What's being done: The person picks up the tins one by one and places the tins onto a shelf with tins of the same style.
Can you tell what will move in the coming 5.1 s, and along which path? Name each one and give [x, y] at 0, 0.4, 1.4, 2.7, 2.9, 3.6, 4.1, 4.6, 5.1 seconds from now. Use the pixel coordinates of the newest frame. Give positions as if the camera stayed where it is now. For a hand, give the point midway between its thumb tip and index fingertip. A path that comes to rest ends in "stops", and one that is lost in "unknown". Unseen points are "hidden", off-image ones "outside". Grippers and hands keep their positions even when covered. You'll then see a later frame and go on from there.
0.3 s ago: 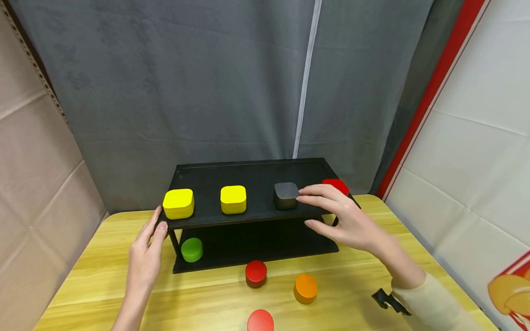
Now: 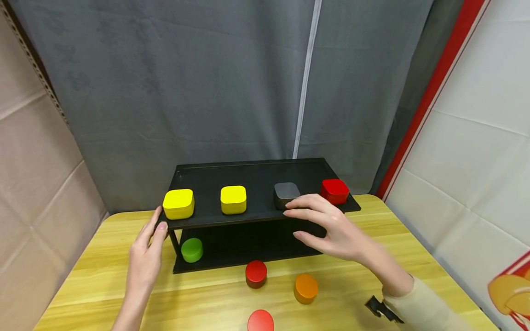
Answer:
red round tin: [256, 273] [256, 273] [256, 273] [255, 275] [255, 275] [254, 274] [249, 267] [243, 259] hidden
right hand: [290, 227] [273, 247] [248, 267] [247, 278] [249, 280] [249, 280] [244, 271] [237, 262] unknown

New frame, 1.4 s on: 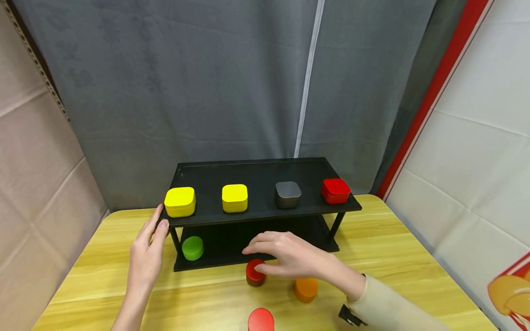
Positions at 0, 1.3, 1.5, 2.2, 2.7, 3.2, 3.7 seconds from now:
red round tin: [256, 272] [256, 273] [256, 273] [255, 273] [250, 265] [244, 258] hidden
right hand: [249, 265] [248, 277] [250, 278] [250, 279] [245, 269] [238, 261] unknown

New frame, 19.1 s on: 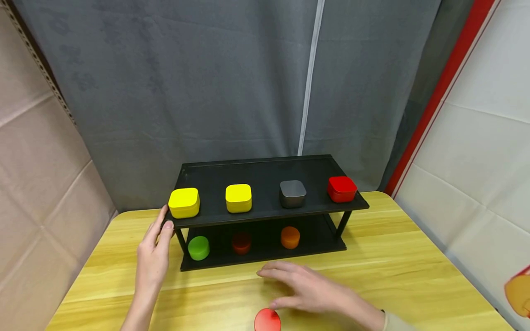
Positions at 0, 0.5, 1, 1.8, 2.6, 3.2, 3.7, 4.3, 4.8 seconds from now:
red round tin: [267, 322] [267, 322] [267, 322] [267, 323] [275, 320] [287, 307] [298, 294] [306, 283] [313, 269]
right hand: [262, 295] [258, 312] [257, 325] outside [265, 327] [279, 310] [290, 297] [299, 285] [306, 272]

